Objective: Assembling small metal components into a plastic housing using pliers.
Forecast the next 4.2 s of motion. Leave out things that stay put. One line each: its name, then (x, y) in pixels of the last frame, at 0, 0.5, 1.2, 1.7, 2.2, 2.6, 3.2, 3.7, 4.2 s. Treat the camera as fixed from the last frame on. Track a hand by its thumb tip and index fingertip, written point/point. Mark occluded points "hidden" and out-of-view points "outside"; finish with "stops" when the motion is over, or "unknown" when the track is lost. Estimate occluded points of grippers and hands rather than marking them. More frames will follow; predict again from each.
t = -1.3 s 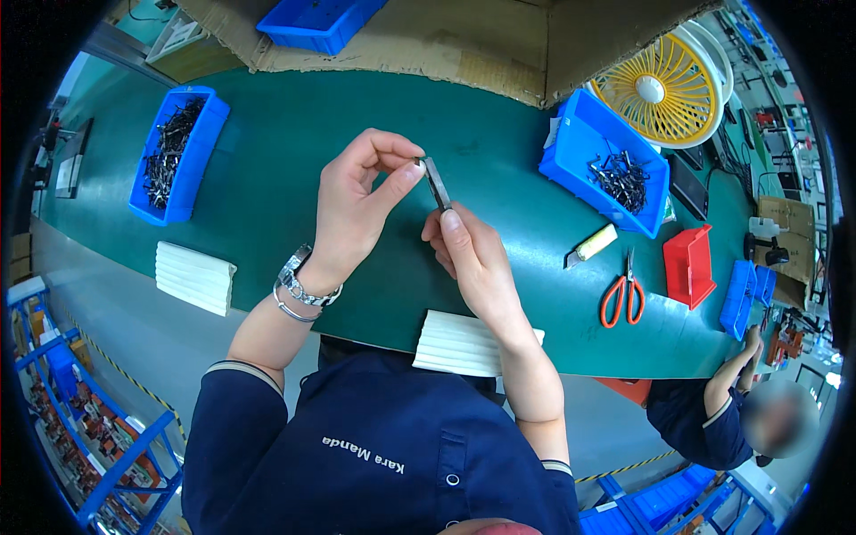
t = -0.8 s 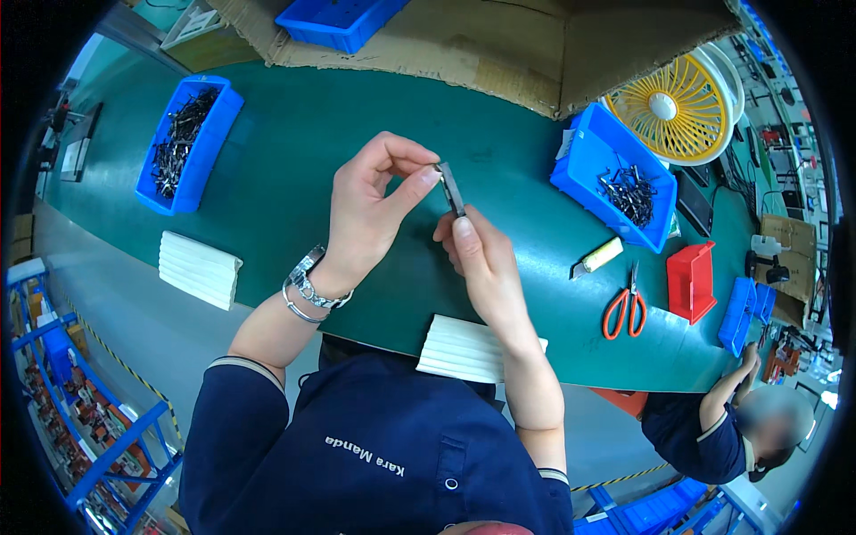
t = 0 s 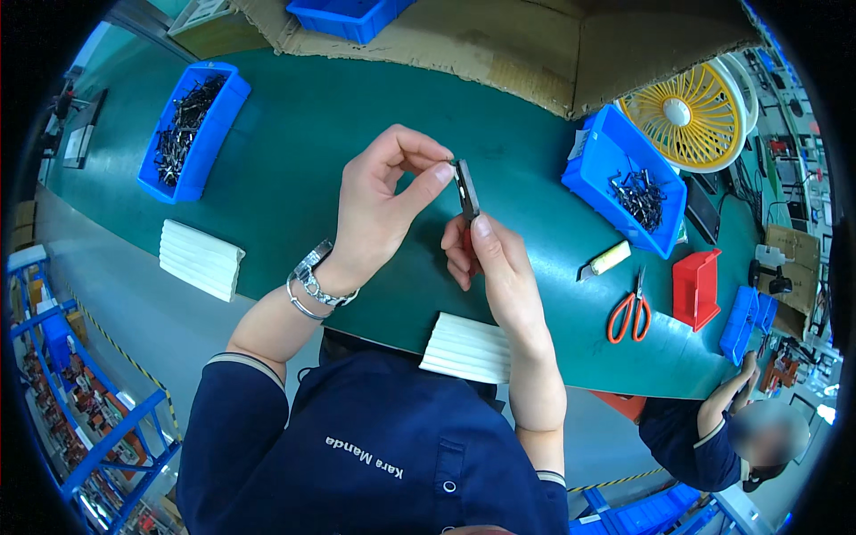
red-handled flat-nose pliers: (471, 210) (467, 215) (509, 216) (516, 211) (515, 213) (511, 211) (511, 207) (621, 203) (575, 263)
small black hinged metal component: (459, 183) (454, 183) (467, 185) (480, 188) (479, 188) (478, 188) (479, 182) hidden hidden
left hand: (444, 171)/(440, 156) (442, 174)/(437, 159) (467, 189)/(471, 169) (478, 204)/(484, 171) (482, 206)/(484, 172) (476, 201)/(485, 175) (473, 193)/(484, 170) (448, 180)/(460, 159) (459, 212)/(451, 226)
right hand: (479, 213)/(449, 247) (460, 224)/(451, 244) (469, 231)/(474, 235) (480, 226)/(480, 233) (475, 227)/(479, 231) (474, 226)/(478, 230) (477, 219)/(477, 231) (622, 199)/(592, 192) (561, 268)/(584, 265)

